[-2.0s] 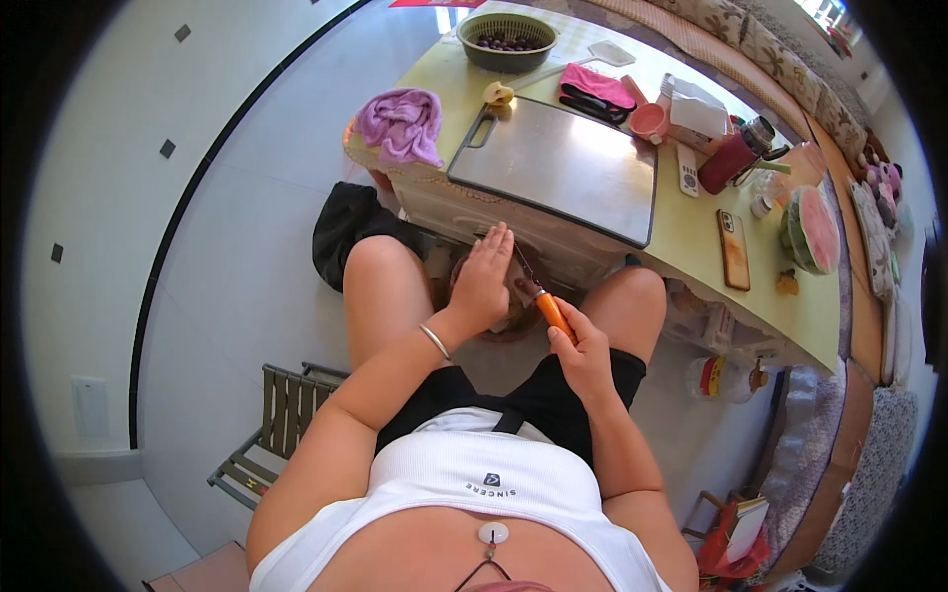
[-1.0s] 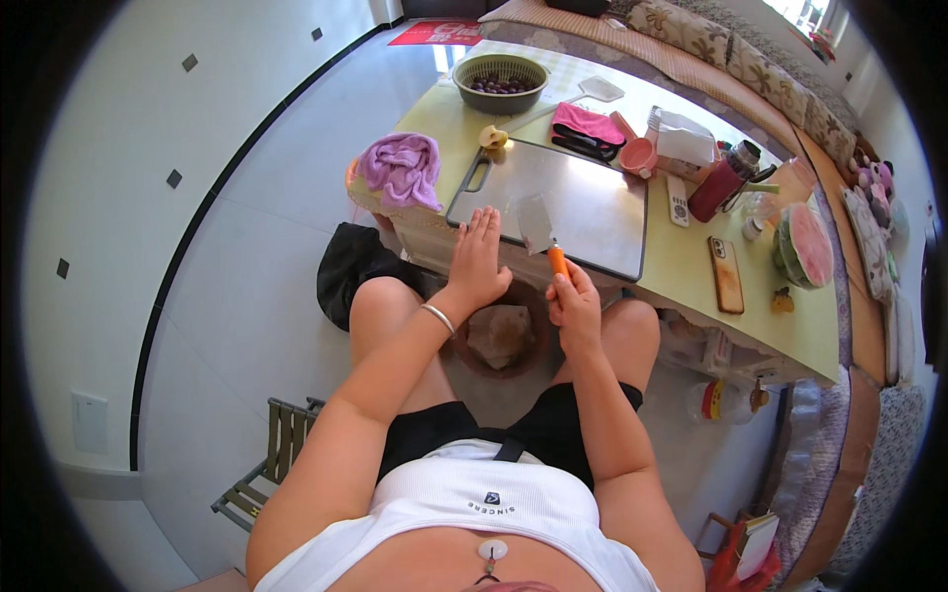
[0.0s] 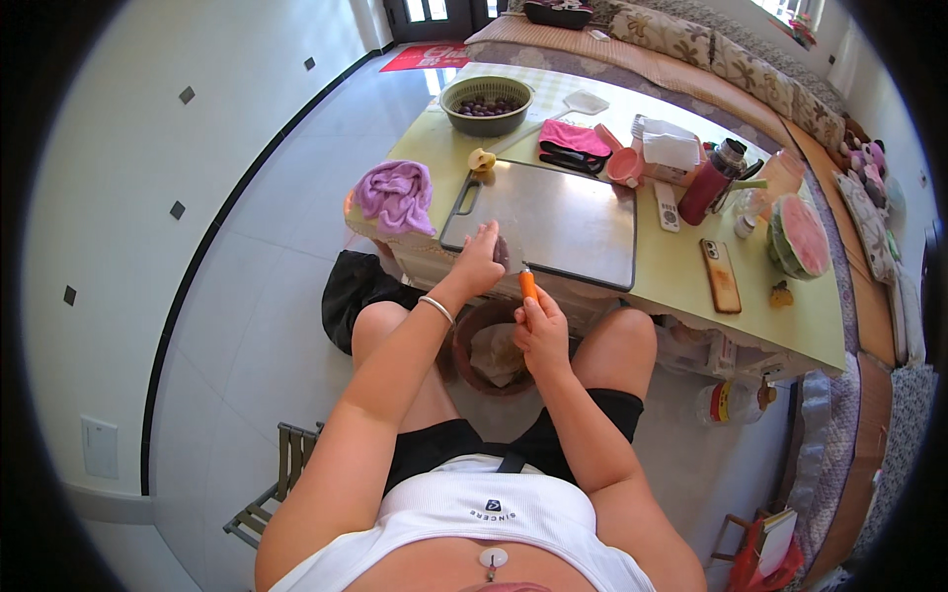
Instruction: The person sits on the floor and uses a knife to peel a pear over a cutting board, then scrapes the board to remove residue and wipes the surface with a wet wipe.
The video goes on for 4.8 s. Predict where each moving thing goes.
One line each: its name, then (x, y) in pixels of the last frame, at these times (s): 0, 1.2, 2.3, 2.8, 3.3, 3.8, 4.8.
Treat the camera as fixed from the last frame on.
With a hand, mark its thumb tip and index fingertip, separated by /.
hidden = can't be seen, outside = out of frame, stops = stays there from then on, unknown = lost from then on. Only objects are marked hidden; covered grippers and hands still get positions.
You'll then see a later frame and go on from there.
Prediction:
small cleaver with orange handle: (521, 266) (612, 254) (608, 243) stops
white pack of wet wipes: (721, 352) (721, 352) (721, 352) (721, 352) hidden hidden (726, 386)
left hand: (495, 267)/(491, 221) (504, 344)/(510, 332) (501, 363)/(512, 342) (481, 364)/(493, 341) (480, 362)/(493, 328) (484, 371)/(485, 334) (495, 349)/(503, 308)
right hand: (528, 297)/(527, 279) (621, 288)/(625, 259) (565, 328)/(559, 315) (691, 365)/(694, 357) (714, 384)/(707, 387) (727, 364)/(725, 363) (745, 417)/(748, 417)

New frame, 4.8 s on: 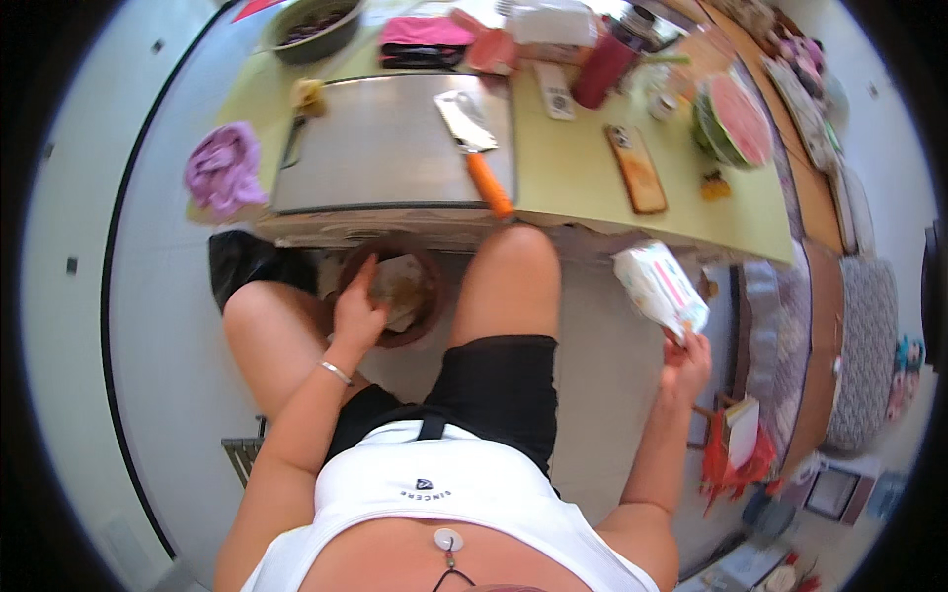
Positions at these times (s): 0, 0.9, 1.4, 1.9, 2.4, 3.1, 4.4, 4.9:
white pack of wet wipes: (661, 289) (332, 274) (336, 287) (344, 291) (335, 301) (351, 302) (369, 299) (367, 297)
left hand: (376, 303)/(372, 253) (283, 275)/(330, 234) (309, 270)/(349, 239) (306, 266)/(346, 238) (288, 269)/(339, 234) (307, 266)/(358, 241) (333, 266)/(376, 249) (321, 262)/(372, 243)
right hand: (688, 329)/(692, 329) (405, 301)/(413, 273) (348, 292)/(356, 254) (369, 277)/(371, 248) (380, 298)/(368, 299) (365, 284)/(360, 280) (388, 288)/(389, 290) (406, 269)/(401, 260)

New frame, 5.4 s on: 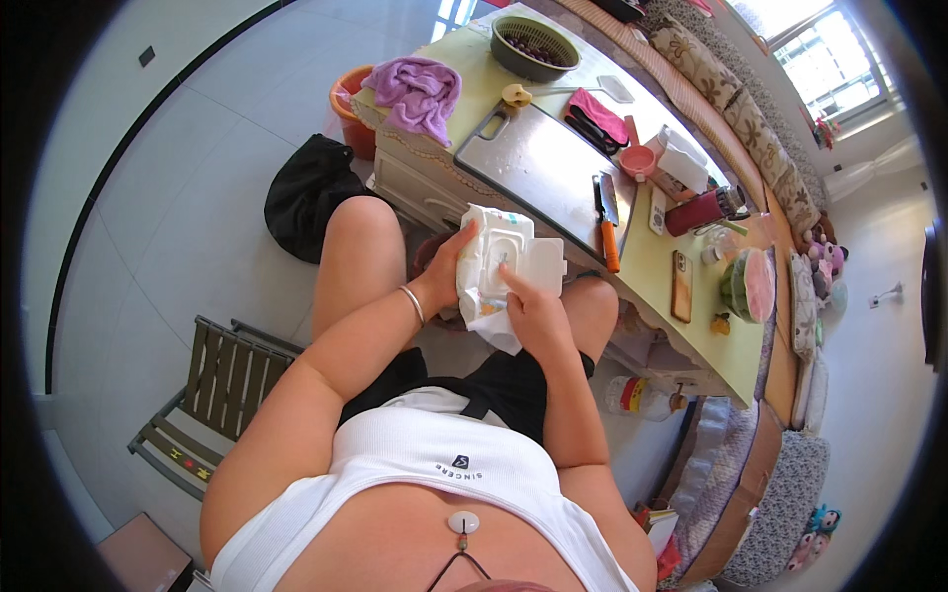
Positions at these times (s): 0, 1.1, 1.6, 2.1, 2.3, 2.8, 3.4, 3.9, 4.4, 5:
white pack of wet wipes: (496, 268) (479, 261) (483, 259) (578, 276) (668, 339) (580, 401) (639, 367) hidden hidden (653, 349)
white wet wipe: (499, 333) hidden hidden (561, 342) (630, 374) (565, 408) (616, 384) (628, 375) (645, 361) (493, 258)
left hand: (473, 220)/(509, 229) (448, 214)/(488, 220) (472, 255)/(478, 246) (448, 213)/(469, 235) (445, 228)/(453, 243) (454, 261)/(452, 267) (445, 280)/(441, 282) (447, 287)/(442, 286) (470, 294)/(460, 291) (477, 252)/(484, 254)
right hand: (510, 293)/(505, 274) (509, 283)/(527, 269) (484, 288)/(490, 268) (578, 310)/(584, 291) (658, 358)/(664, 351) (580, 401)/(582, 403) (627, 374)/(641, 378) (628, 356)/(637, 365) (662, 357)/(654, 353) (510, 241)/(494, 232)

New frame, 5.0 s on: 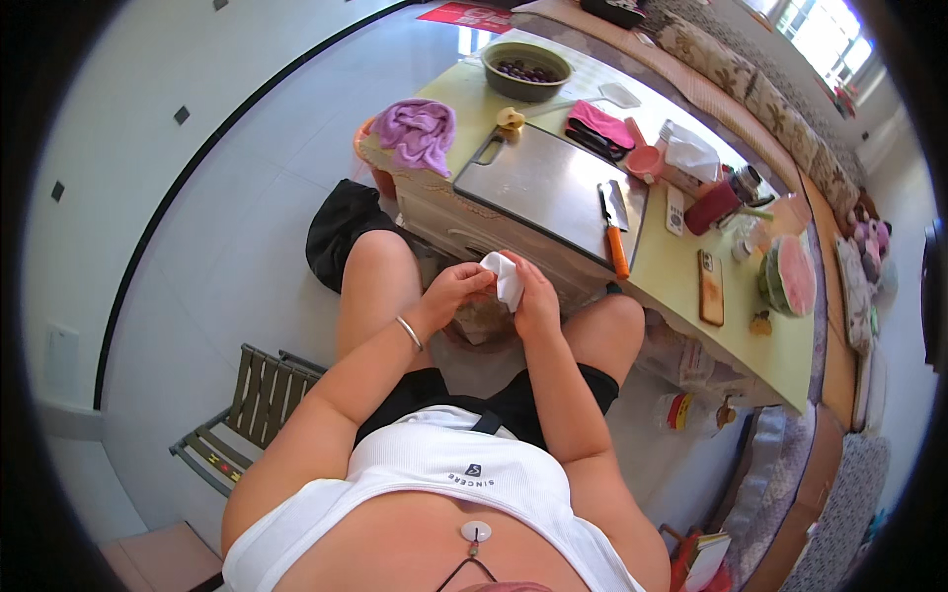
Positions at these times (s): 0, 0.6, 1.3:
white wet wipe: (504, 278) (476, 283) (490, 267)
left hand: (486, 273)/(496, 275) (481, 265)/(478, 265) (470, 258)/(463, 250)
right hand: (518, 260)/(503, 253) (469, 291)/(490, 256) (508, 269)/(492, 267)

